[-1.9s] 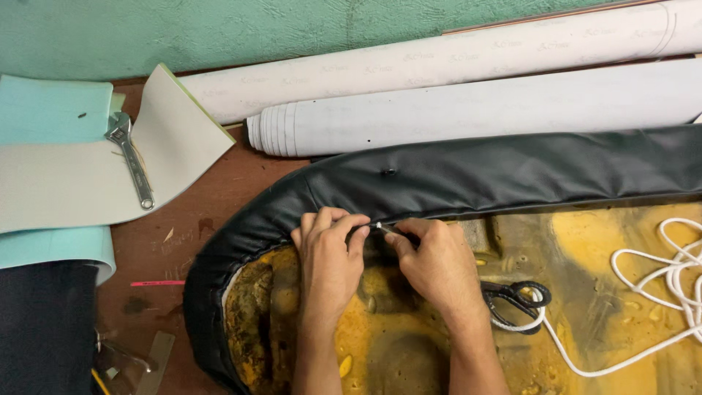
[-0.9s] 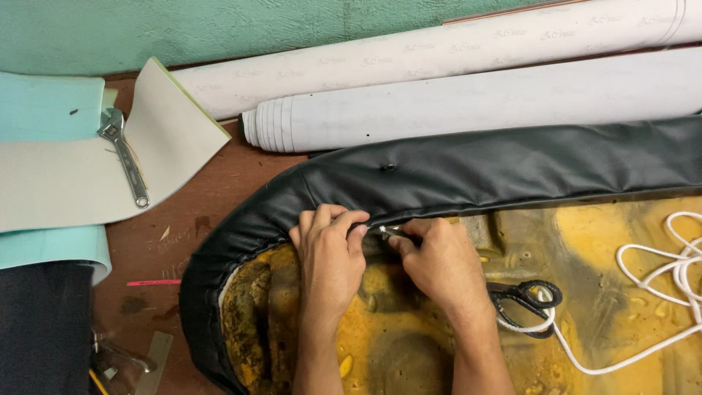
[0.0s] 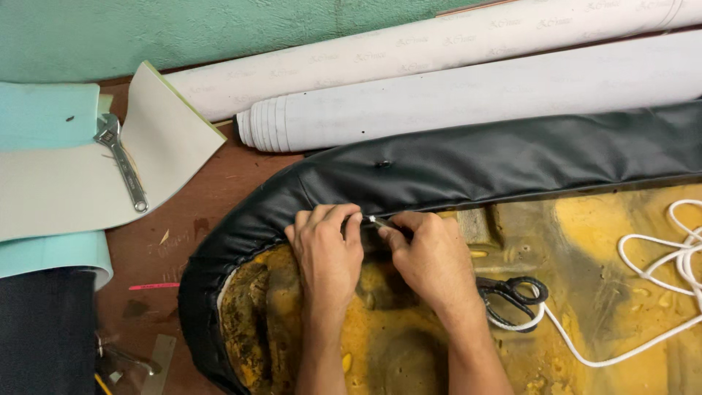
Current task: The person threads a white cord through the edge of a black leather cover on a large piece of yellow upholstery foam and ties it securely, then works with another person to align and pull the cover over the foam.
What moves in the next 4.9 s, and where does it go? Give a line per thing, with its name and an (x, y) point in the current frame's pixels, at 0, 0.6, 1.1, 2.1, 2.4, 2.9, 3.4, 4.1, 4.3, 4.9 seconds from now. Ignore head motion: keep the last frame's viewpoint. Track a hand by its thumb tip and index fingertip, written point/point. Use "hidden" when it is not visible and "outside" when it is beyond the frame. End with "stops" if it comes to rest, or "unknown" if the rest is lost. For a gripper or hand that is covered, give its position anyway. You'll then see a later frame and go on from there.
white cord: (576, 353) (564, 342) (580, 339) (575, 319) (571, 309) (562, 334) stops
small metal thread snips: (386, 225) (381, 224) (384, 225) (390, 231) (422, 216) (405, 222) (392, 221) (386, 221) stops
left hand: (358, 213)/(355, 209) (360, 217)/(356, 215) (359, 218)/(354, 213) (369, 216)/(365, 213) (345, 208)/(346, 207) (371, 225)/(362, 207) (366, 221)/(362, 207) stops
right hand: (386, 229)/(391, 225) (379, 226)/(384, 221) (381, 227)/(387, 226) (384, 233)/(388, 223) (414, 215)/(422, 207) (400, 223)/(410, 214) (385, 224)/(397, 214) (380, 225)/(391, 214) (380, 227)/(391, 216) (382, 231)/(390, 217)

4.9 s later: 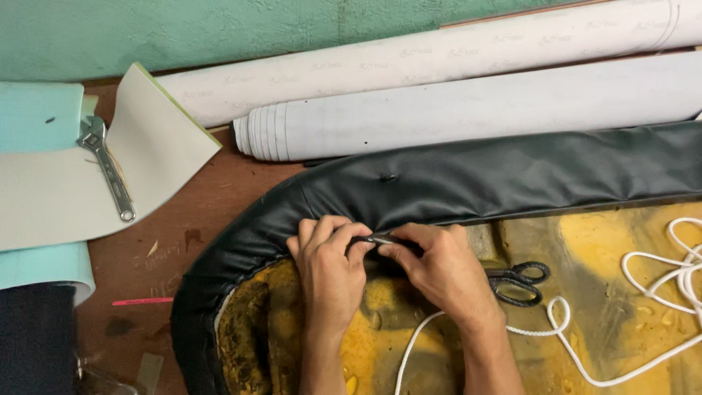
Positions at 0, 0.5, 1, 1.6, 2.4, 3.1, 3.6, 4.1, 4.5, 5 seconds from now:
small metal thread snips: (387, 240) (389, 240) (417, 229) (451, 214) (442, 227) (420, 237) (392, 240) (388, 237) (394, 238) (394, 240)
black leather cover: (417, 185) (416, 187) (417, 184) (417, 190) (423, 194) (416, 195) (414, 198) (405, 192) stops
left hand: (369, 240)/(366, 233) (370, 239)/(366, 234) (376, 235)/(372, 225) (371, 229)/(368, 228) (385, 245)/(377, 236) (363, 247)/(360, 237) (361, 244)/(360, 235) (358, 241)/(357, 234) (363, 245)/(359, 234) (365, 245)/(362, 236)
right hand: (385, 250)/(393, 235) (387, 248)/(395, 234) (416, 233)/(423, 224) (448, 215)/(452, 209) (440, 227)/(444, 220) (418, 239)/(424, 231) (386, 249)/(397, 224) (381, 250)/(391, 224) (391, 249)/(400, 226) (385, 251)/(394, 229)

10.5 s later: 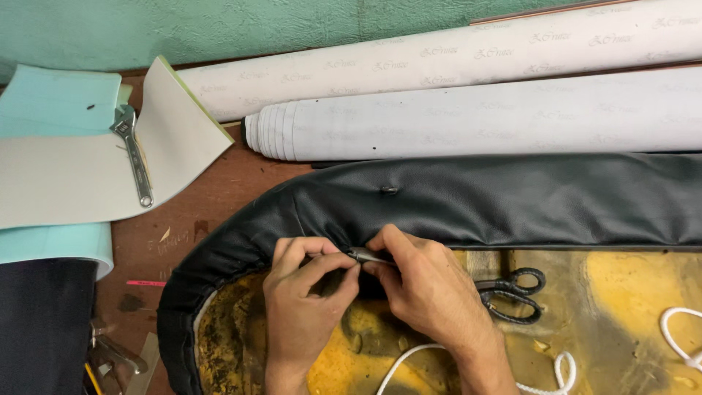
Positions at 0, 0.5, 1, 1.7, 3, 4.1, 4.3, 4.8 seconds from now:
left hand: (357, 271)/(352, 262) (356, 272)/(350, 265) (355, 276)/(346, 269) (353, 285)/(342, 279) (349, 281)/(337, 278) (318, 267)/(300, 266) (238, 249)/(210, 246) (359, 271)/(347, 248)

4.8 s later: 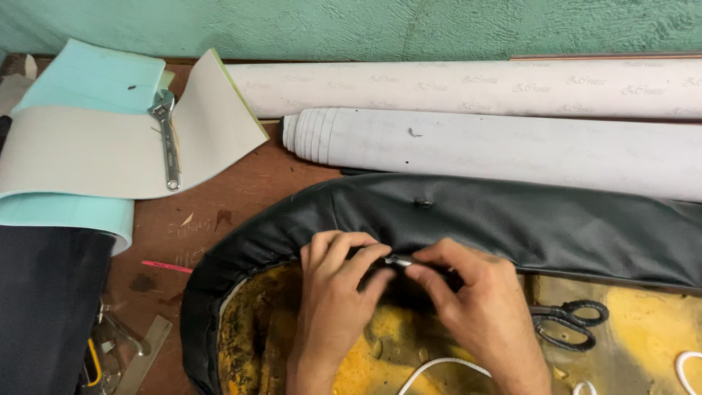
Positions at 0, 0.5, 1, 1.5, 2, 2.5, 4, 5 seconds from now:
white cord: (441, 361) (441, 361) (441, 361) (453, 361) (416, 269) (402, 326) (429, 350) (423, 349)
small metal thread snips: (407, 262) (411, 263) (421, 263) (424, 261) (453, 256) (469, 236) (419, 266) (416, 265)
left hand: (393, 271)/(384, 248) (392, 254)/(386, 249) (390, 254)/(385, 248) (414, 381)/(415, 372) (391, 286)/(391, 273) (327, 264)/(323, 254) (400, 267)/(406, 255) (401, 267)/(407, 254)
right hand: (411, 269)/(424, 255) (411, 268)/(424, 257) (420, 270)/(432, 252) (418, 266)/(428, 252) (456, 264)/(448, 259) (465, 247)/(464, 228) (421, 276)/(414, 261) (421, 278)/(418, 262)

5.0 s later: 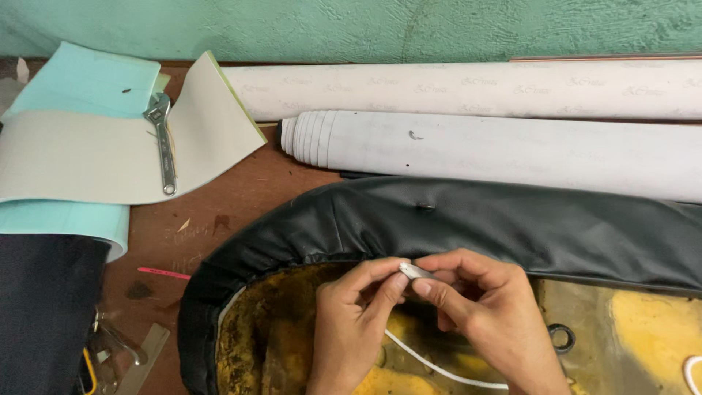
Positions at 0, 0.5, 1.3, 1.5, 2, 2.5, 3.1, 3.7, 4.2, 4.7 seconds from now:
white cord: (426, 362) (429, 362) (412, 353) (407, 351) (403, 346) (403, 339) (401, 340) (402, 343) (405, 344) (396, 336)
small metal thread snips: (417, 273) (422, 271) (409, 276) (407, 278) (408, 274) (408, 272) (408, 272) (407, 279) (406, 279) (399, 274)
left hand: (402, 276)/(408, 262) (398, 275)/(401, 259) (383, 271)/(383, 253) (384, 270)/(383, 252) (386, 271)/(389, 255) (387, 267)/(385, 251) (384, 264)/(385, 243) (389, 263)/(384, 253) (382, 257)/(383, 256) (382, 256)/(384, 255)
right hand: (422, 286)/(419, 270) (426, 285)/(422, 269) (405, 282)/(424, 273) (408, 284)/(422, 277) (402, 274)/(418, 272) (406, 273)/(419, 271) (398, 267)/(411, 264) (400, 278)/(413, 269) (403, 284)/(416, 275) (399, 279)/(411, 272)

